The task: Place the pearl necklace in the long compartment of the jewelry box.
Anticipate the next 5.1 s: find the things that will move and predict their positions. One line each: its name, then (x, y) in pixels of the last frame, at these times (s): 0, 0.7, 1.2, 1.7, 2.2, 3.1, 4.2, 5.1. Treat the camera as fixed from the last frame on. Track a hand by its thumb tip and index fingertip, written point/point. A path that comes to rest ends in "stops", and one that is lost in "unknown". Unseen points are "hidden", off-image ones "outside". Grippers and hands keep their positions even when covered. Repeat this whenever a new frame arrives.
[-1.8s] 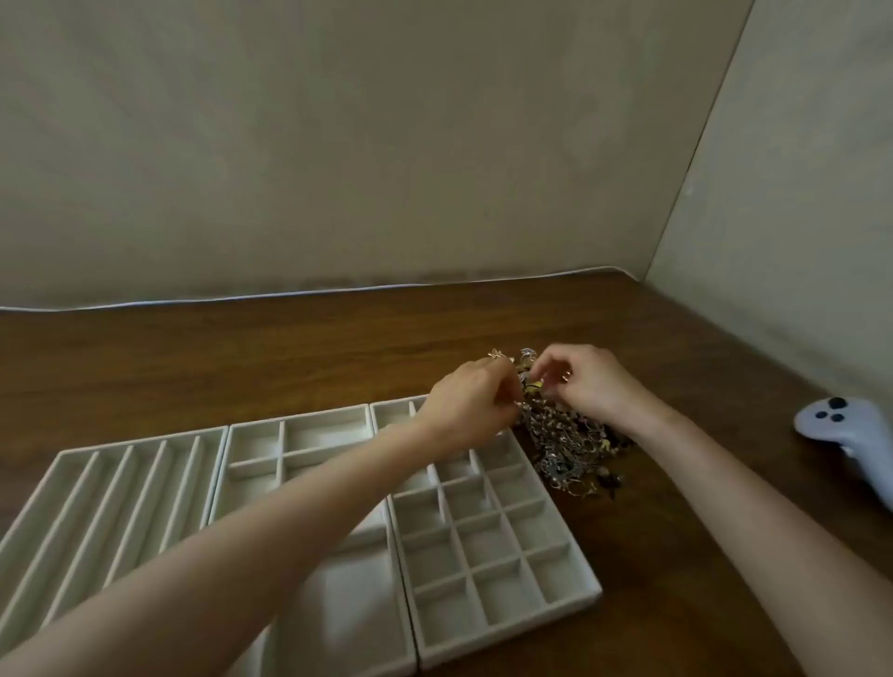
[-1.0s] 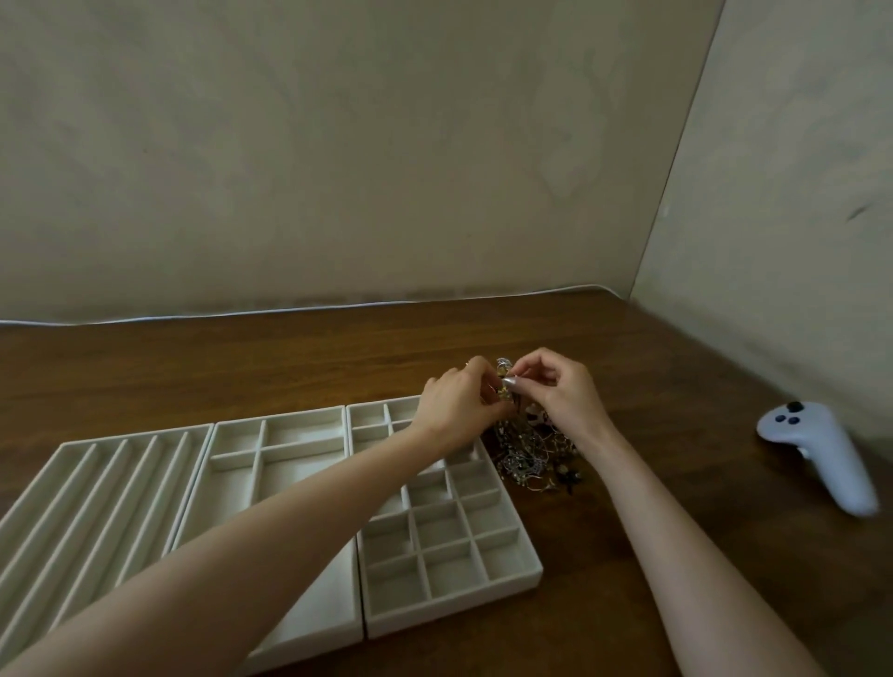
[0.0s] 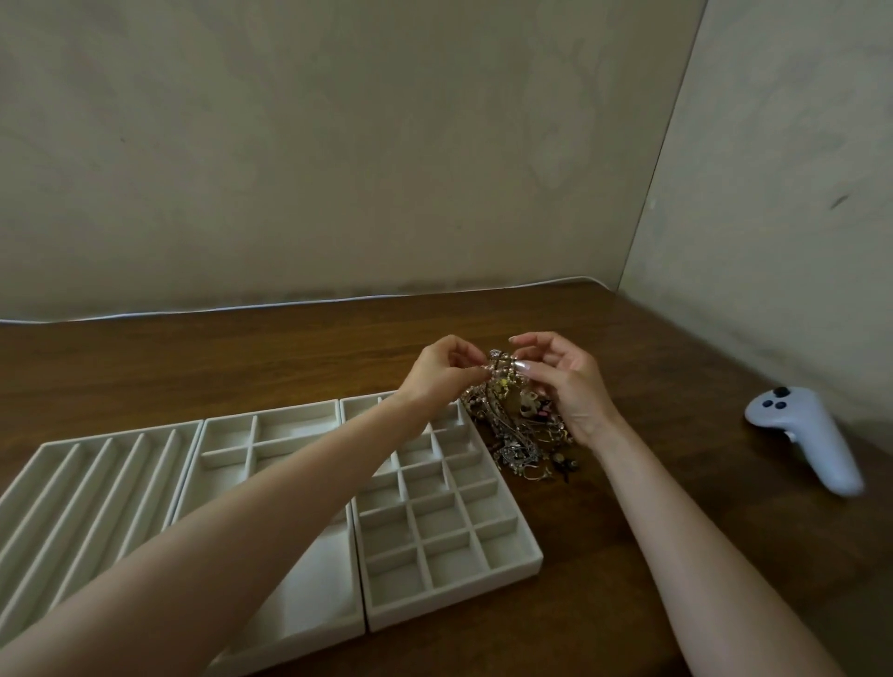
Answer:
pearl necklace: (501, 371) (483, 342) (501, 350) (501, 362) (513, 361) (524, 351) (506, 345) (507, 353)
left hand: (488, 373)/(485, 362) (469, 337)/(477, 331) (499, 357)/(501, 334) (492, 375)/(503, 343) (537, 378)/(505, 351) (478, 354)/(469, 328) (479, 360)/(481, 352) (496, 355)/(506, 332)
right hand: (517, 369)/(513, 345) (503, 356)/(497, 339) (494, 368)/(502, 347) (503, 371)/(496, 344) (520, 358)/(516, 349) (546, 335)/(550, 312) (543, 332)/(540, 326) (513, 356)/(512, 328)

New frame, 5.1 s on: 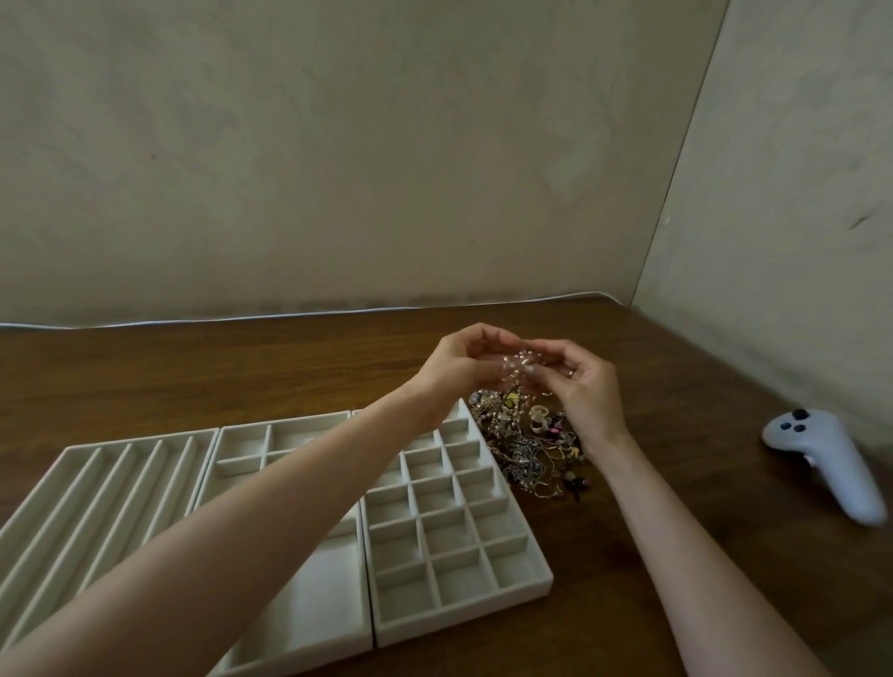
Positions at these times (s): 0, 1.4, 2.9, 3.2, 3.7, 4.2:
pearl necklace: (519, 368) (599, 357) (183, 422) (50, 490) (24, 523) (13, 570)
left hand: (509, 370)/(518, 347) (497, 384)/(499, 358) (85, 478)/(78, 472) outside outside (45, 483)/(41, 475)
right hand: (526, 371)/(525, 344) (612, 319)/(570, 334) (254, 400)/(241, 386) (123, 435)/(109, 420) (71, 485)/(33, 472) (122, 427)/(101, 418)

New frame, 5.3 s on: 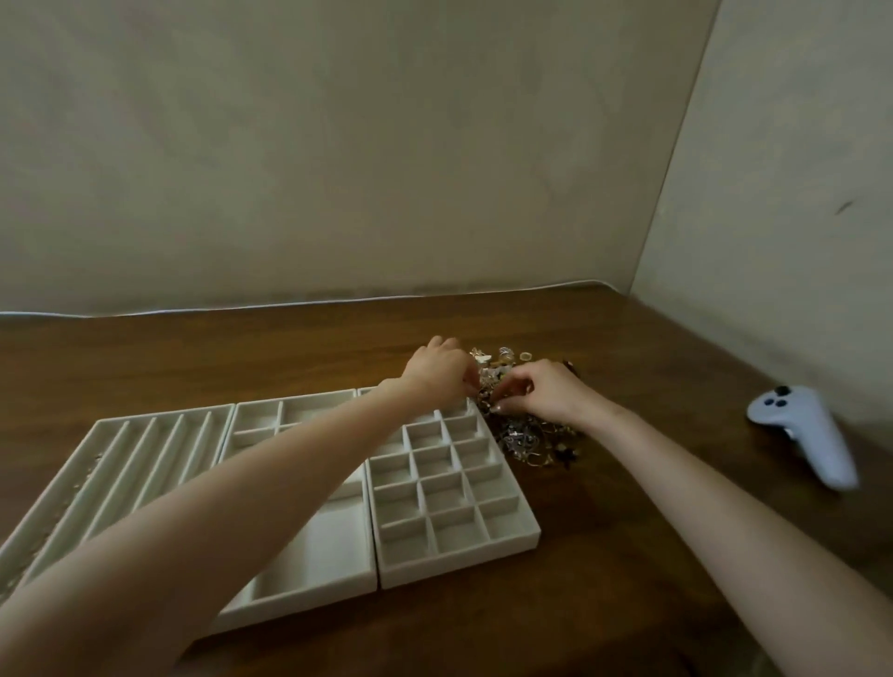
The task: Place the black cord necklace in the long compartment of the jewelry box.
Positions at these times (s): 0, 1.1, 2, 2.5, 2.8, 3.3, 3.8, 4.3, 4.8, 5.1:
black cord necklace: (487, 398) (459, 350) (478, 338) (485, 325) (478, 314) (431, 349) (430, 355) (427, 363) (431, 362) (440, 360)
left hand: (477, 383)/(480, 378) (484, 318)/(475, 346) (444, 304)/(466, 320) (474, 357)/(459, 367) (466, 352)/(451, 347) (438, 285)/(449, 290) (422, 316)/(440, 285) (424, 294)/(438, 286) (429, 319)/(426, 318) (429, 299)/(418, 324)
right hand: (490, 409)/(488, 396) (500, 318)/(505, 322) (524, 303)/(524, 308) (524, 286)/(519, 289) (522, 283)/(521, 286) (472, 330)/(460, 329) (448, 312)/(438, 297) (444, 318)/(439, 310) (474, 287)/(463, 290) (490, 286)/(477, 291)

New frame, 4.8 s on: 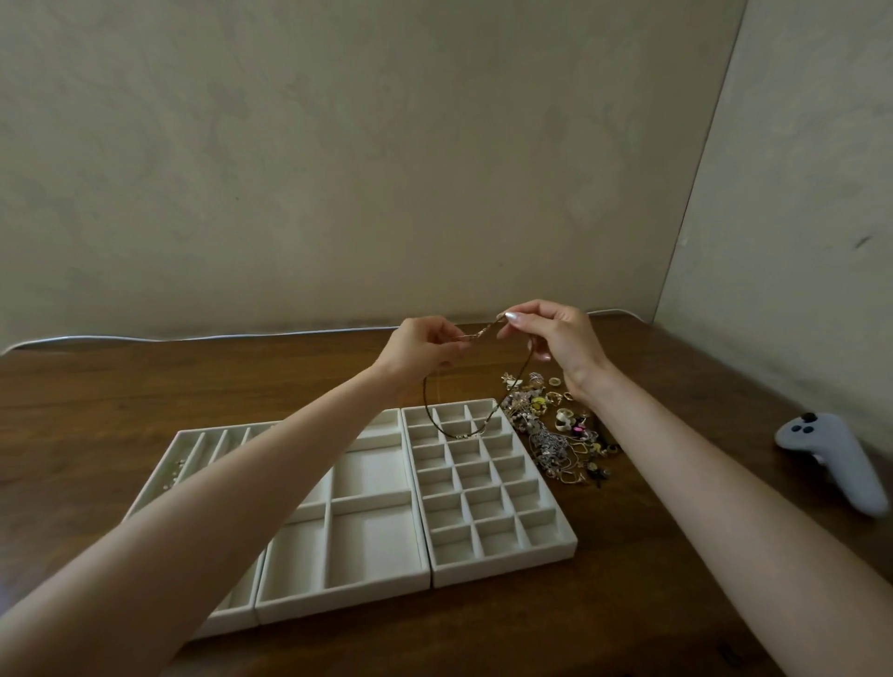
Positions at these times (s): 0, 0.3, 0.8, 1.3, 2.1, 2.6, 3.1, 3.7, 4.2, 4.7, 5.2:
black cord necklace: (472, 384) (480, 382) (482, 382) (485, 344) (451, 331) (407, 342) (277, 395) (154, 495) (150, 495) (165, 534) (166, 527)
left hand: (470, 345)/(467, 344) (470, 327)/(460, 350) (474, 316)/(472, 330) (467, 374)/(465, 388) (445, 401)/(451, 401) (372, 405)/(386, 401) (241, 433)/(238, 424) (159, 558)/(159, 544) (161, 571)/(170, 557) (136, 530)/(126, 519) (131, 545)/(132, 534)
right hand: (511, 317)/(502, 319) (526, 316)/(514, 320) (476, 332)/(472, 330) (499, 252)/(511, 274) (481, 227)/(485, 244) (465, 266)/(473, 267) (373, 332)/(373, 328) (232, 401)/(222, 400) (218, 421)/(212, 417) (212, 436)/(196, 419) (240, 411)/(204, 410)

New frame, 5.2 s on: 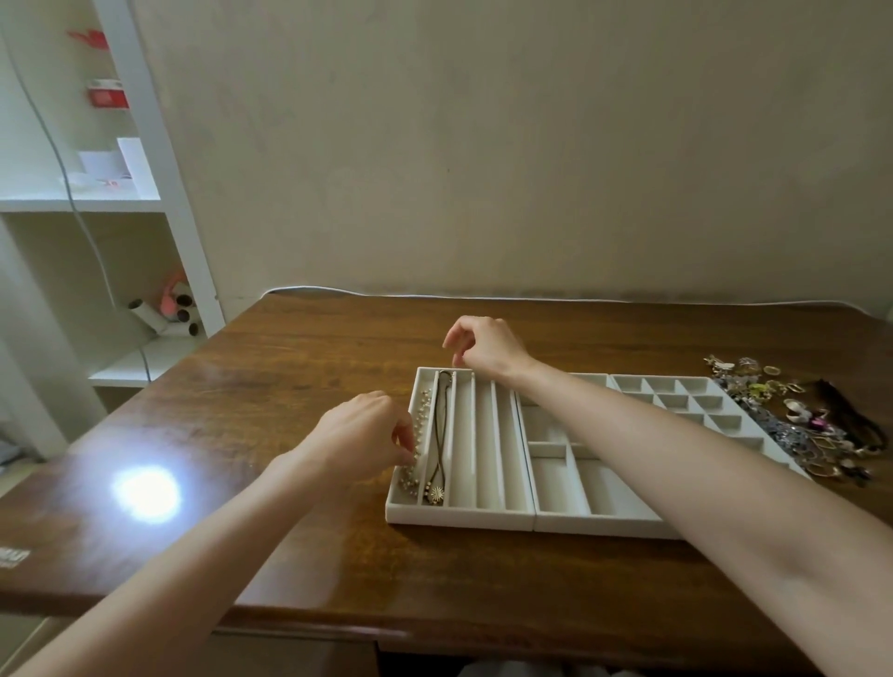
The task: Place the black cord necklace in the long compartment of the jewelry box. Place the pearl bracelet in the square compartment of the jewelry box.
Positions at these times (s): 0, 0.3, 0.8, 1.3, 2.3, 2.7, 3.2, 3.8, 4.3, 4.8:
black cord necklace: (440, 438) (440, 439) (439, 441) (439, 440) (448, 412) stops
pearl bracelet: hidden hidden hidden hidden hidden hidden hidden (735, 386) (733, 385) (775, 379)
left hand: (419, 447)/(415, 439) (436, 394)/(444, 369) (417, 391)/(435, 363) (410, 377)/(430, 339) (428, 379)/(444, 359) (556, 378)/(569, 356) (721, 393)/(727, 375) (734, 377)/(719, 382) (710, 363)/(726, 360) (769, 385)/(766, 379)
right hand: (475, 356)/(445, 351) (466, 374)/(455, 375) (459, 377)/(456, 379) (452, 363)/(442, 371) (476, 353)/(455, 359) (584, 347)/(574, 351) (754, 374)/(744, 369) (757, 395)/(729, 392) (731, 403)/(734, 398) (778, 362)/(781, 361)

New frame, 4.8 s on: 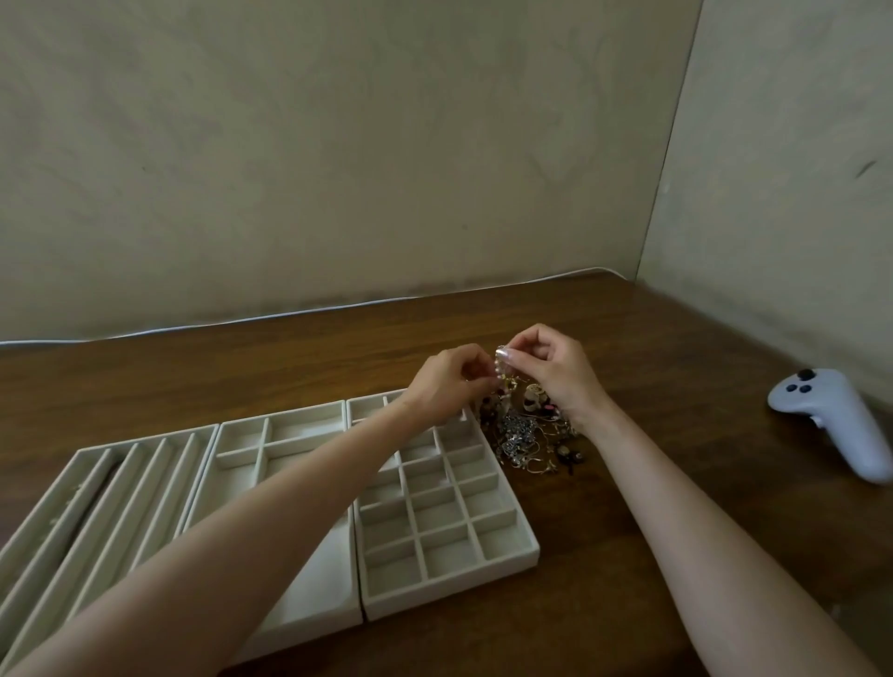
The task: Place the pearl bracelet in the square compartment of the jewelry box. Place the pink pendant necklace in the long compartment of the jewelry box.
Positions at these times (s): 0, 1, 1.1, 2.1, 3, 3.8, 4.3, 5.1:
pearl bracelet: (502, 373) (521, 348) (517, 342) (432, 374) (318, 469) (301, 466) (291, 463) hidden
left hand: (498, 380)/(495, 374) (531, 369)/(538, 411) (519, 350)/(536, 374) (440, 349)/(437, 357) (308, 454)/(286, 460) (447, 409)/(443, 397) (498, 403)/(489, 405) (463, 369)/(467, 365)
right hand: (501, 355)/(505, 353) (540, 319)/(524, 346) (538, 317)/(510, 333) (437, 374)/(430, 355) (306, 456)/(304, 449) (464, 397)/(459, 387) (515, 419)/(519, 410) (520, 405)/(522, 398)

